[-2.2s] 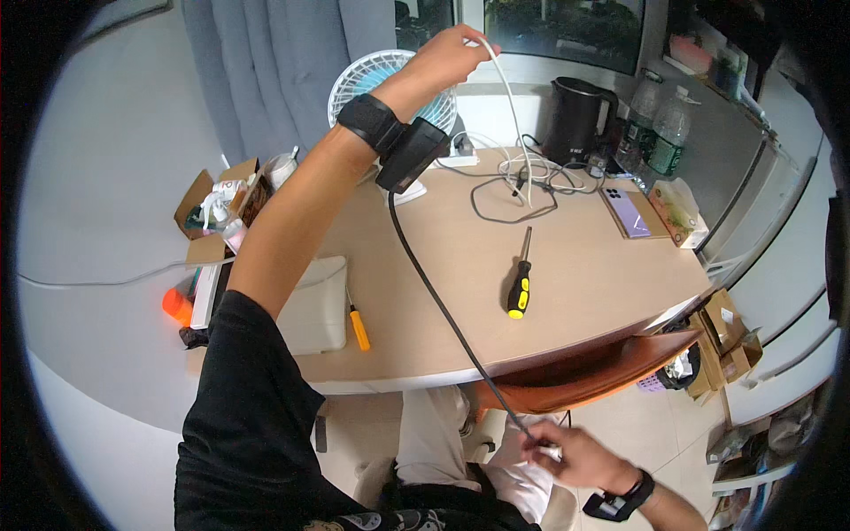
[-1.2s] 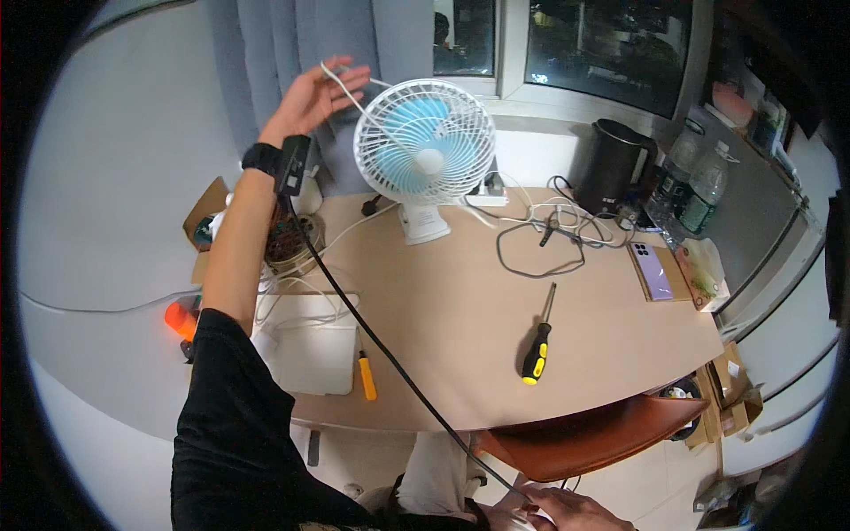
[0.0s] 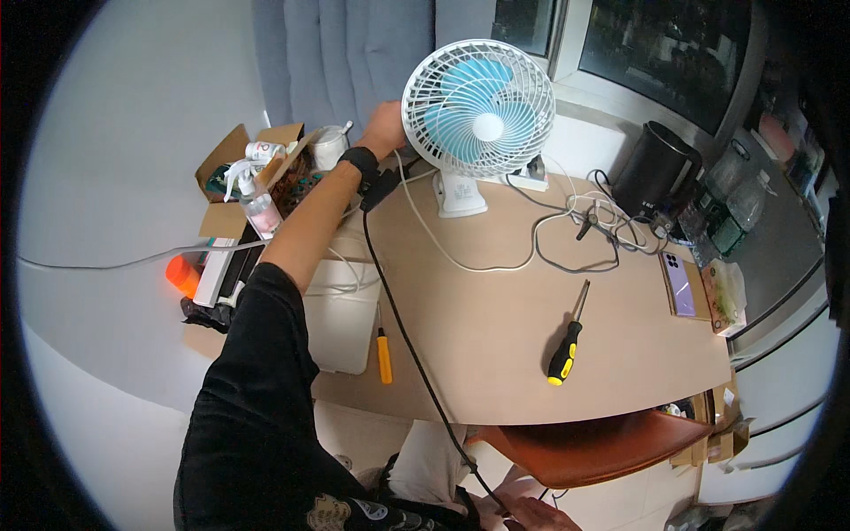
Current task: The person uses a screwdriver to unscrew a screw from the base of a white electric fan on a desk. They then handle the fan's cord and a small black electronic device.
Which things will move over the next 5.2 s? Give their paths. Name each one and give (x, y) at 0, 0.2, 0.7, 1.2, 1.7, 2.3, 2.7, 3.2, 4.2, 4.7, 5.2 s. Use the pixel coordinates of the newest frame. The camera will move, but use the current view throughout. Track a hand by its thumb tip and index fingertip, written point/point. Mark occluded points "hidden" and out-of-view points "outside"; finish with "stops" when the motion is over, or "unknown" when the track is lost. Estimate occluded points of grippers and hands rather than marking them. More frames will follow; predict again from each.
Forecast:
white power cord: (414, 207) (414, 207) (433, 211) (420, 223) (386, 245) (427, 258) (434, 277) stops
left hand: (413, 121)/(414, 120) (424, 112)/(423, 99) (432, 83)/(438, 81) (420, 139)/(426, 144) (354, 188)/(357, 183) (399, 261)/(403, 245) (422, 267)/(439, 246) outside/(517, 529) outside outside outside
right hand: (510, 523)/(499, 502) (510, 525)/(500, 503) (513, 516)/(511, 487) (508, 524)/(503, 493) outside/(487, 525) outside/(515, 522) outside/(535, 521) (661, 507)/(663, 497) (618, 457)/(616, 455) (641, 470)/(640, 469) (652, 491)/(654, 490)

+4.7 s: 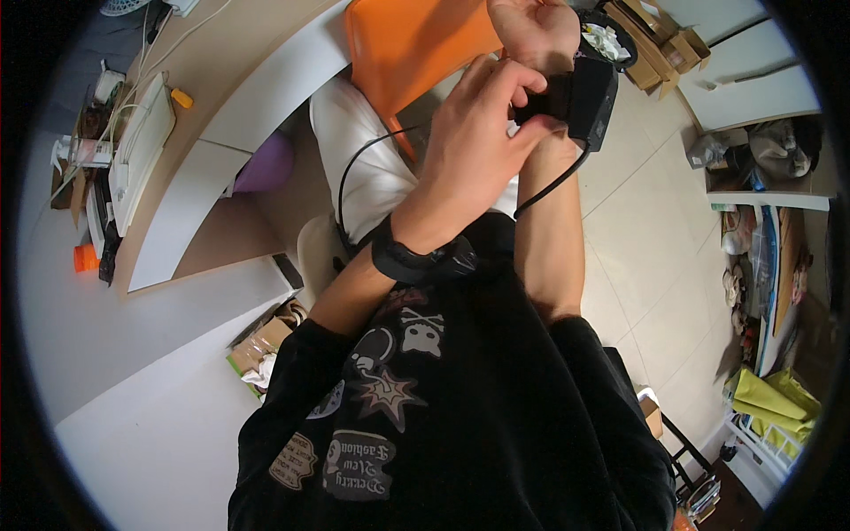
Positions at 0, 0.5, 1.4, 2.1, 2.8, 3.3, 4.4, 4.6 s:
white power cord: (179, 44) (179, 44) (179, 44) (179, 44) (179, 44) (179, 44) outside outside
small orange-handled screwdriver: (181, 97) (181, 97) (181, 97) (179, 94) outside outside outside outside
left hand: (541, 123)/(533, 89) (570, 187)/(567, 150) (534, 230)/(552, 187) (200, 107)/(190, 93) (291, 1)/outside outside outside outside
right hand: outside outside outside (447, 7)/(431, 11) (496, 45)/(485, 52) (536, 89)/(525, 96) (559, 101)/(551, 108) (562, 104)/(554, 111)

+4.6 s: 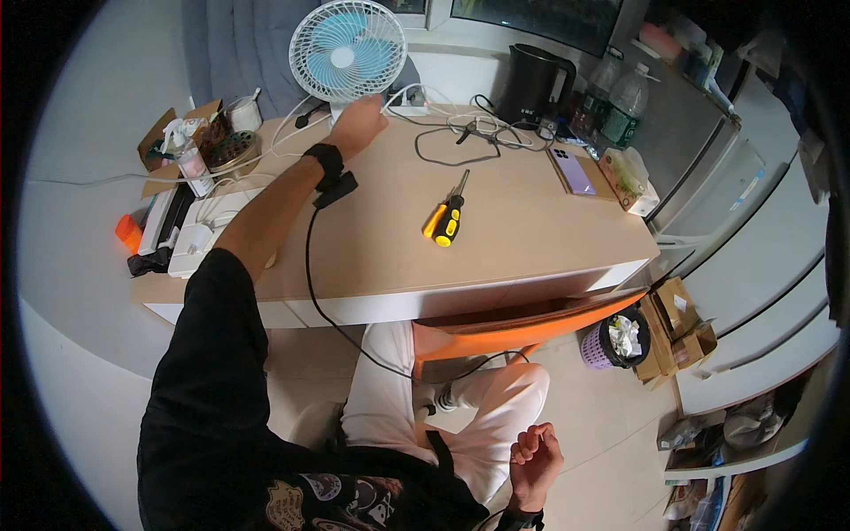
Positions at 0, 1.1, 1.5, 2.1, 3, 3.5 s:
white power cord: (389, 104) (330, 169) stops
left hand: (381, 123)/(376, 116) (363, 300)/(381, 257) (372, 305)/(387, 254) (377, 305)/(388, 253) (384, 295)/(391, 251) (397, 279)/(404, 242)
right hand: (549, 430)/(540, 434) (543, 437)/(533, 444) (516, 422)/(507, 429) (460, 426)/(452, 435) (434, 460)/(427, 468) (464, 486)/(464, 476)

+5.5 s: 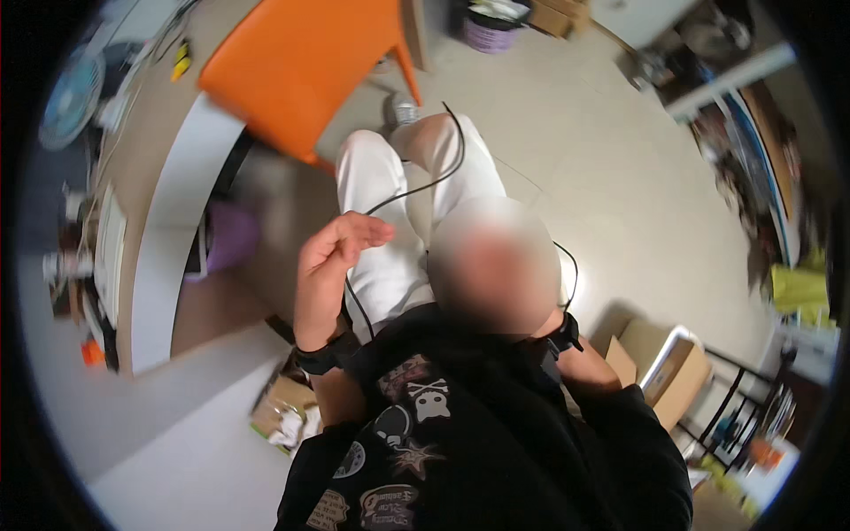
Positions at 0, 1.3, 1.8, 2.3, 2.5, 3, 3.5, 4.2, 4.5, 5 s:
left hand: (358, 248)/(352, 259) (436, 246)/(422, 254) (449, 222)/(434, 227) (489, 241)/(474, 243) (497, 248)/(485, 249) (515, 260)/(509, 262) (473, 228)/(466, 235) (458, 252)/(453, 258) (486, 247)/(478, 253) (470, 256)/(464, 262)
right hand: (472, 252)/(462, 236) (533, 308)/(538, 294) (534, 299)/(540, 285) (548, 307)/(555, 298) (547, 304)/(554, 297) (549, 306)/(556, 299) (554, 314)/(561, 308) (532, 303)/(530, 291) (545, 299)/(550, 292) (538, 293)/(545, 284)

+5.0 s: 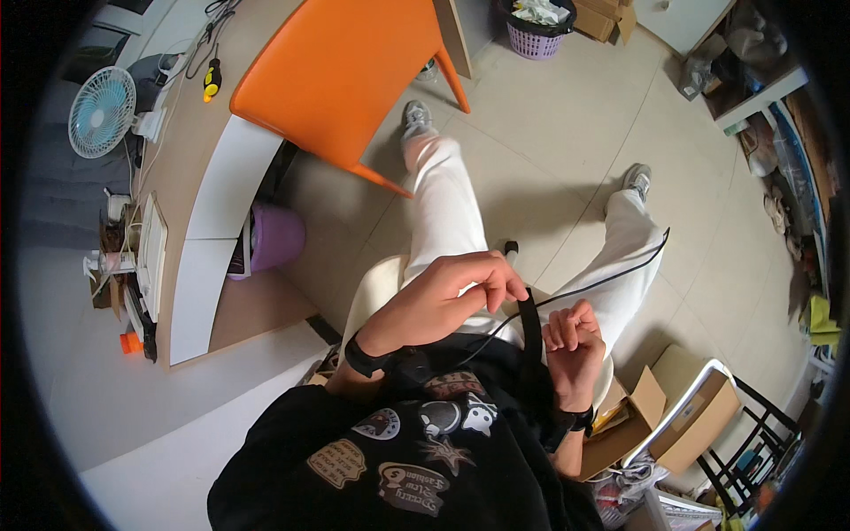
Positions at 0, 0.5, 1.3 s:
left hand: (493, 297)/(485, 304) (486, 316)/(480, 324) (528, 318)/(522, 325)
right hand: (568, 326)/(575, 318) (568, 335)/(576, 327) (575, 355)/(581, 354)

